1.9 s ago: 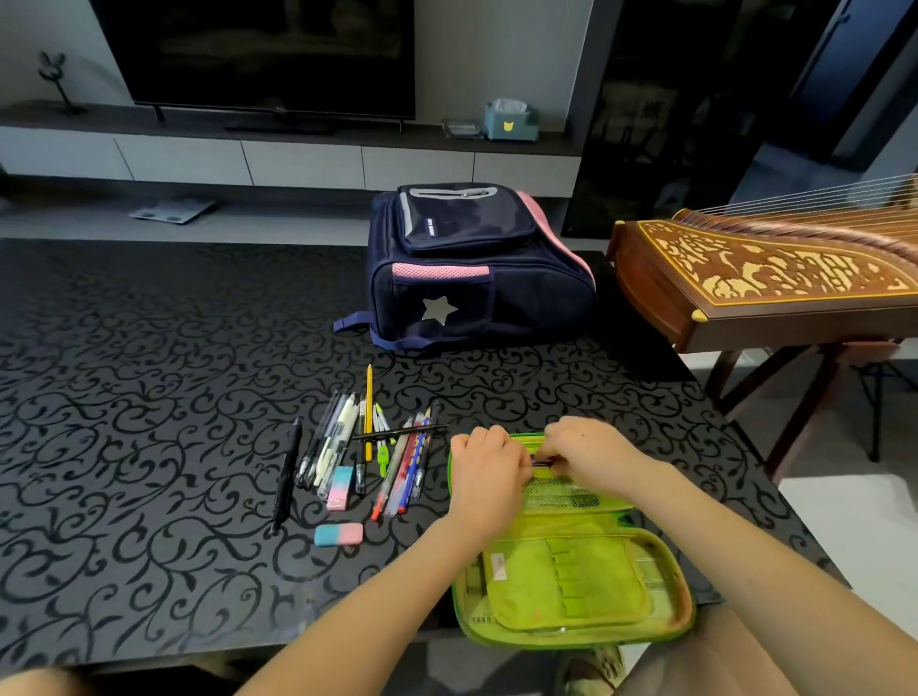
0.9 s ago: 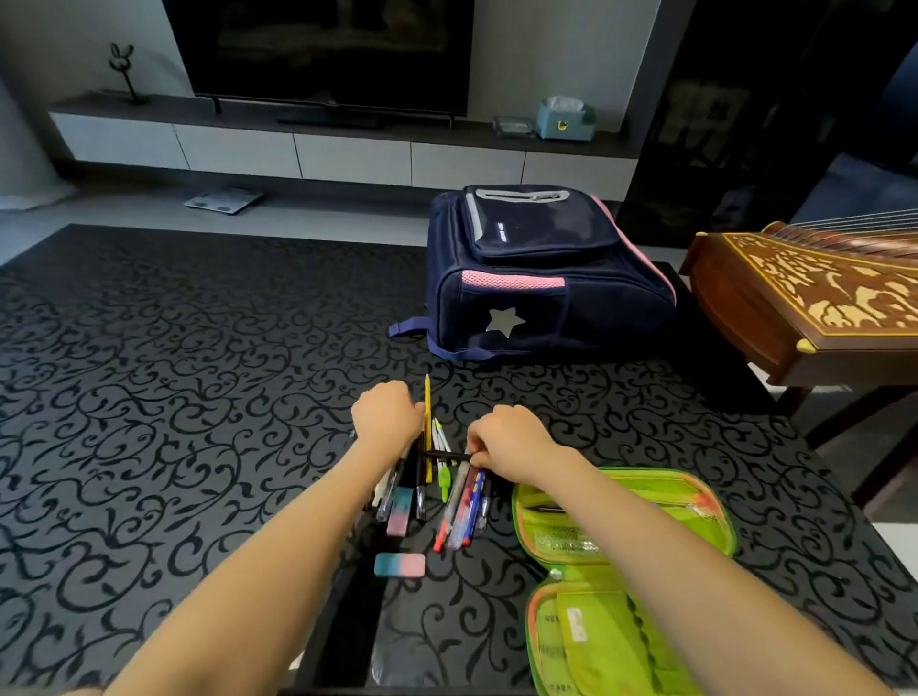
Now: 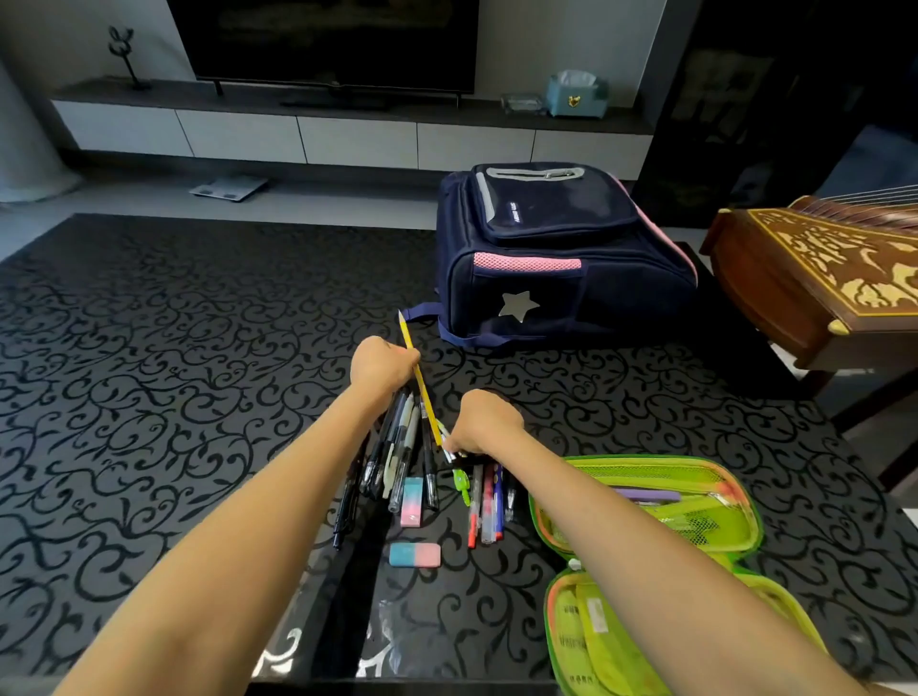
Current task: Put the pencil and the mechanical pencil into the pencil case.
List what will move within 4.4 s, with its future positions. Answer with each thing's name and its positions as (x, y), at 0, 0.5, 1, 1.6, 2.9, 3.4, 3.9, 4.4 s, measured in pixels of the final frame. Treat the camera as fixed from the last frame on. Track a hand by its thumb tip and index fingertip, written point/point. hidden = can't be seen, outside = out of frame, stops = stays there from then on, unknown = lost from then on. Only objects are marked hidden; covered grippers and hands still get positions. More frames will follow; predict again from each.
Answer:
green pencil case: (660, 571) (660, 571) (660, 571) (660, 571) (652, 572) (635, 565) (631, 561) (628, 558)
yellow pencil: (419, 376) (413, 321) (531, 407) (605, 441) (557, 475) (688, 493) (693, 479) (695, 489)
green and white mechanical pencil: (455, 466) (522, 367) (645, 400) (706, 426) (643, 459) hidden hidden hidden
thin black pen: (459, 455) (522, 435) (587, 415) hidden (571, 428) stops
left hand: (410, 356)/(409, 366) (428, 329)/(420, 336) (541, 420)/(536, 420) (620, 452)/(601, 466) (587, 487)/(581, 470) (714, 490)/(691, 506) (724, 480)/(720, 491) (712, 484)/(726, 499)
right hand: (445, 443)/(465, 428) (520, 375)/(529, 377) (638, 401)/(637, 399) (700, 424)/(695, 432) (685, 466)/(662, 452) (733, 493)/(724, 487) (744, 496)/(728, 477) (750, 503)/(726, 486)

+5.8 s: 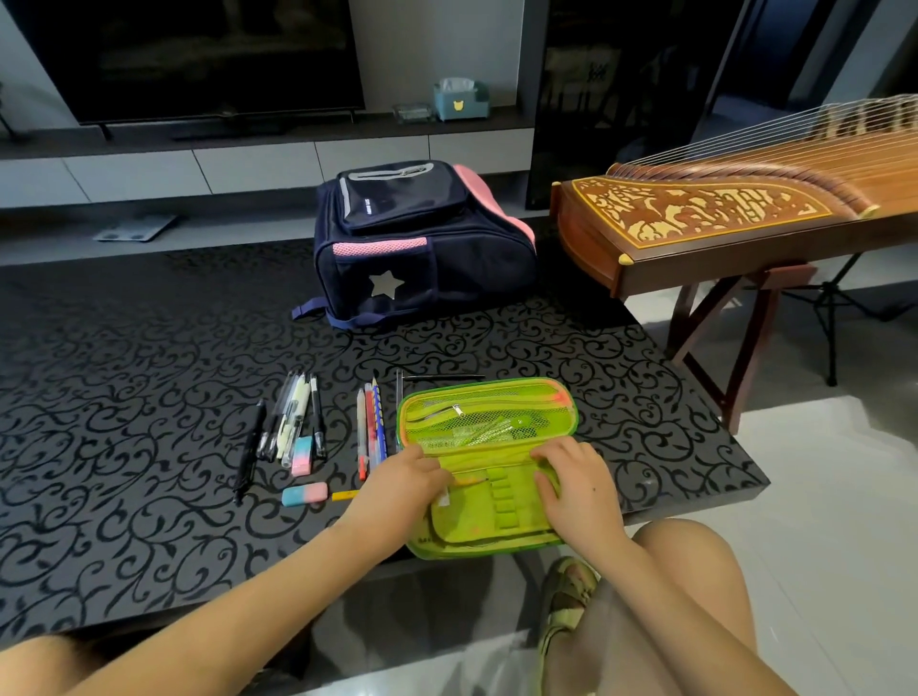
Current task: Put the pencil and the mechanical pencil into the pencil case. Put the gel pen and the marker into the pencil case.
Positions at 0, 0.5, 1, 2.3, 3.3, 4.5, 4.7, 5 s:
yellow pencil: (409, 488) (460, 478) (491, 472) (478, 474) stops
blue patterned pencil: (380, 420) (380, 420) (380, 420) (400, 464) (483, 485) stops
red gel pen: (372, 426) (372, 426) (372, 426) (372, 426) (371, 415) (419, 512) (429, 507) (492, 495)
left hand: (407, 542)/(433, 522) (486, 487)/(479, 481) (476, 494)/(468, 490) (371, 476)/(366, 473) (389, 440)/(380, 443) (385, 505)/(391, 501) (396, 501)/(401, 496) (456, 493)/(453, 486)
right hand: (539, 478)/(533, 458) (535, 479)/(526, 464) (537, 480)/(530, 465) (554, 480)/(547, 463) (543, 477)/(534, 462) (562, 495)/(552, 483) stops

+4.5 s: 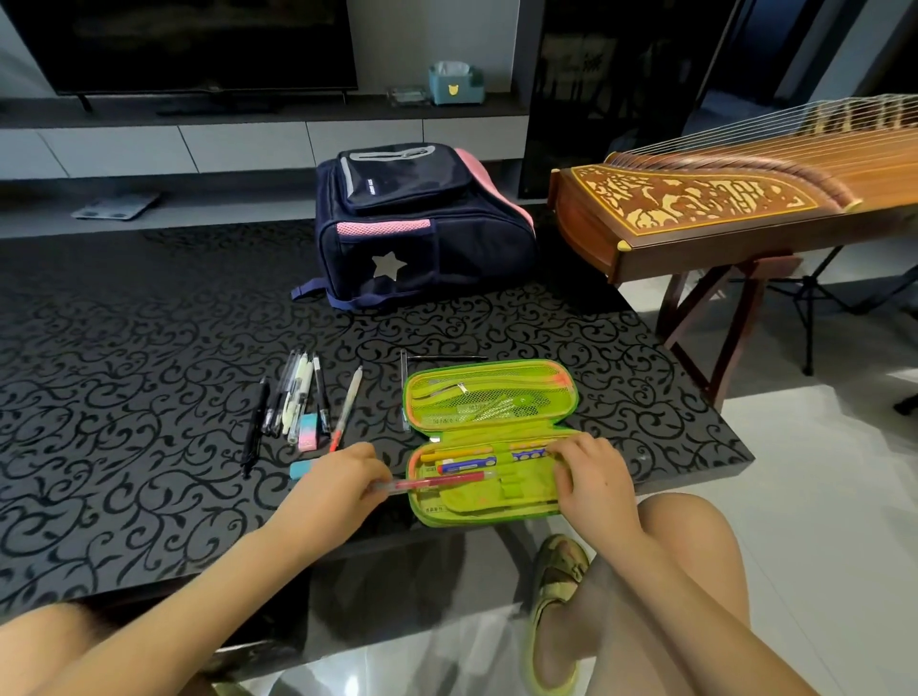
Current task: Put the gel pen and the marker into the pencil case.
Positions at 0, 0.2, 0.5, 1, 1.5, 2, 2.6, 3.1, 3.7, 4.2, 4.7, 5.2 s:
thin black pen: (448, 357) (448, 357) (448, 357) (448, 357) (448, 357) (448, 357) (448, 357) (445, 355) (429, 343) (478, 432) (478, 422) (498, 507)
red gel pen: (430, 482) (440, 477) (501, 466) (489, 468) stops
clear gel pen with black grip: (404, 387) (404, 387) (404, 387) (403, 385) (429, 379) (465, 481) (484, 482) stops
left hand: (395, 476)/(399, 473) (405, 473)/(409, 469) (462, 467)/(458, 460) (403, 370)/(382, 381) (421, 390)/(421, 389) (415, 525)/(424, 508) (494, 496)/(483, 484) (408, 358)/(410, 355) (410, 351)/(407, 352) (464, 435)/(458, 428) (477, 429)/(481, 424) (416, 548)/(430, 529)
right hand: (562, 469)/(552, 458) (562, 470)/(552, 458) (559, 466)/(550, 458) (520, 431)/(512, 414) (550, 468)/(542, 452) (554, 470)/(544, 458) (558, 489)/(535, 455) (512, 381)/(502, 370) (531, 427)/(520, 417) (494, 420)/(486, 426) (539, 454)/(533, 450) (556, 475)/(546, 470)

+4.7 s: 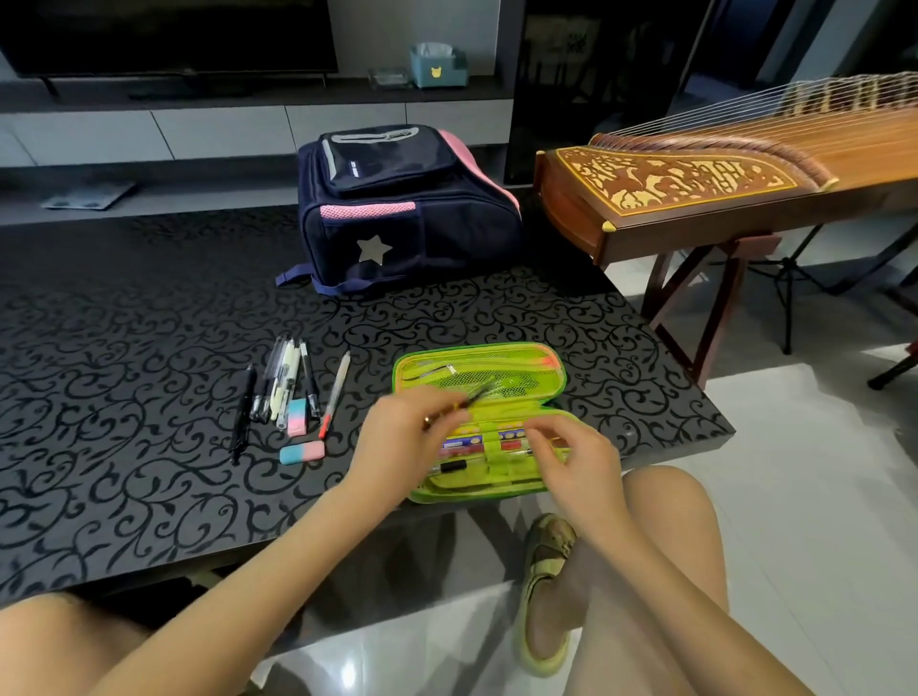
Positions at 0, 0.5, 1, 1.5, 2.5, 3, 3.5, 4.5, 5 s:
thin black pen: (466, 400) (488, 485) (504, 479) hidden hidden (462, 480) (462, 480) hidden hidden
gray pen with red cap: (334, 393) (334, 393) (334, 393) (334, 393) (320, 374) (378, 358) (467, 474) stops
black marker: (242, 412) (242, 412) (242, 412) (247, 392) (257, 366) (249, 370) (336, 371) (483, 430) (467, 422)
left hand: (466, 407)/(470, 402) (408, 527)/(421, 508) (492, 482)/(483, 473) (250, 407)/(240, 405) (266, 389)/(235, 387) (246, 382)/(239, 387) (340, 392)/(335, 390) (467, 438)/(466, 432) (456, 429)/(459, 418)
right hand: (527, 431)/(521, 427) (545, 452)/(535, 447) (524, 458)/(517, 453) (355, 401)/(356, 410) (320, 378)/(328, 373) (384, 376)/(395, 385) (491, 467)/(496, 458) (552, 416)/(547, 403) (508, 437)/(502, 419)

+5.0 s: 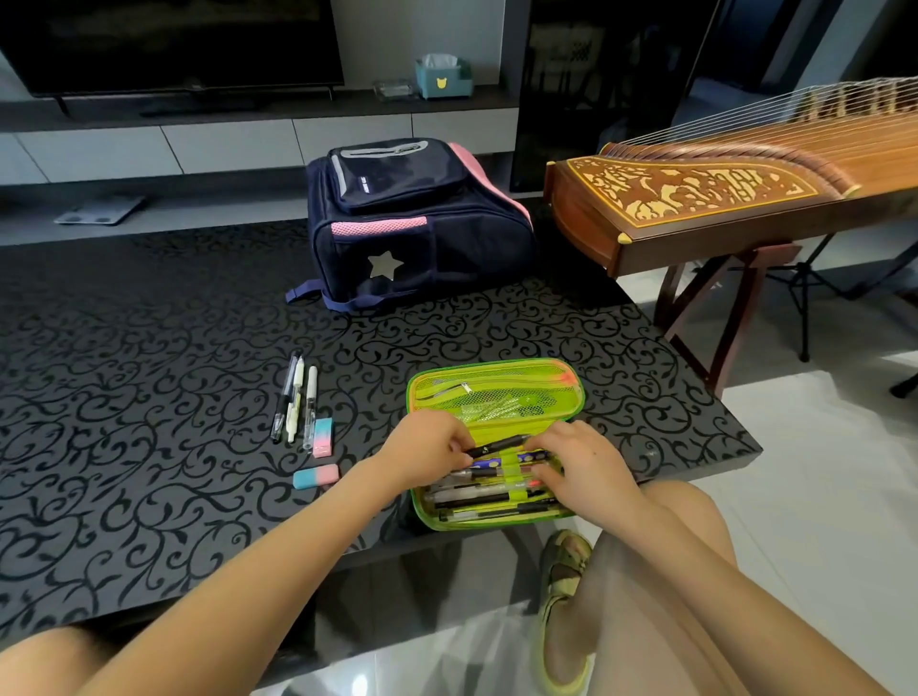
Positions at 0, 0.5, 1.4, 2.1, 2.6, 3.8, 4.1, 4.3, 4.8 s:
black marker: (488, 448) (474, 464) (427, 457) (427, 457) (427, 457) hidden hidden hidden hidden
white pen and dark gel pen: (290, 397) (290, 397) (289, 379) (278, 389) (331, 353) (462, 455) (461, 449) (469, 451) (453, 457)
white gel pen: (310, 405) (310, 405) (310, 405) (291, 413) (431, 368) (471, 471) stops
left hand: (474, 452)/(476, 439) (465, 470)/(483, 453) (329, 402)/(329, 410) (286, 394)/(263, 390) (331, 369)/(326, 379) (424, 459)/(432, 457) (428, 441)/(436, 427) (439, 432)/(448, 450) (423, 450)/(426, 435)
right hand: (528, 460)/(521, 440) (509, 439)/(505, 432) (384, 378)/(397, 379) (285, 409)/(300, 410) (441, 390)/(439, 401) (507, 439)/(499, 439) (497, 465)/(493, 452) (503, 438)/(493, 429) (508, 430)/(470, 426)

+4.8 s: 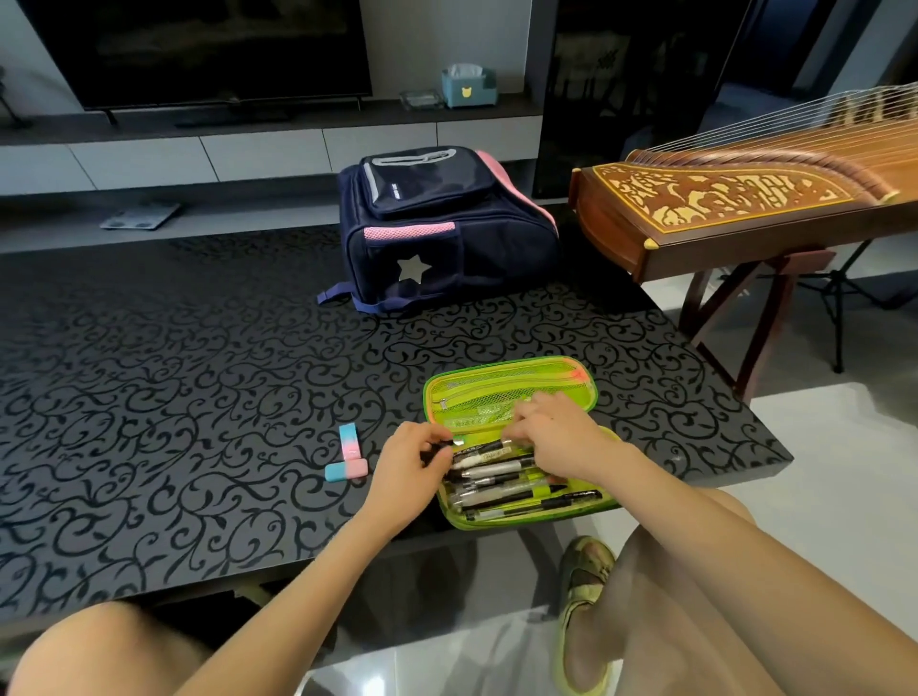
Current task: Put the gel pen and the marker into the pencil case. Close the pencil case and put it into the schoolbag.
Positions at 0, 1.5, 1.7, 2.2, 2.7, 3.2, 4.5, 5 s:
green pencil case: (519, 441) (519, 441) (519, 441) (519, 441) (527, 443) (435, 429) (388, 456) (386, 458)
white pen and dark gel pen: (480, 453) (545, 442) (545, 442) (545, 442) (545, 442) (545, 442) hidden hidden
pink and blue eraser: (349, 441) (591, 420) (605, 446) (612, 467) (612, 467) (612, 467) hidden hidden
pink and blue eraser: (346, 469) (502, 428) (565, 430) (595, 462) (592, 455) (592, 455) hidden hidden
left hand: (450, 447)/(452, 433) (513, 399)/(524, 402) (579, 399)/(569, 411) (592, 429)/(586, 431) (455, 362)/(422, 359) (349, 391)/(359, 370) (325, 521)/(337, 479) (304, 439)/(326, 428)
right hand: (532, 430)/(495, 426) (585, 408)/(606, 429) (604, 432)/(623, 459) (651, 443)/(662, 466) (615, 438)/(626, 451) (522, 425)/(523, 435) (371, 511)/(375, 436) (369, 517)/(359, 441)

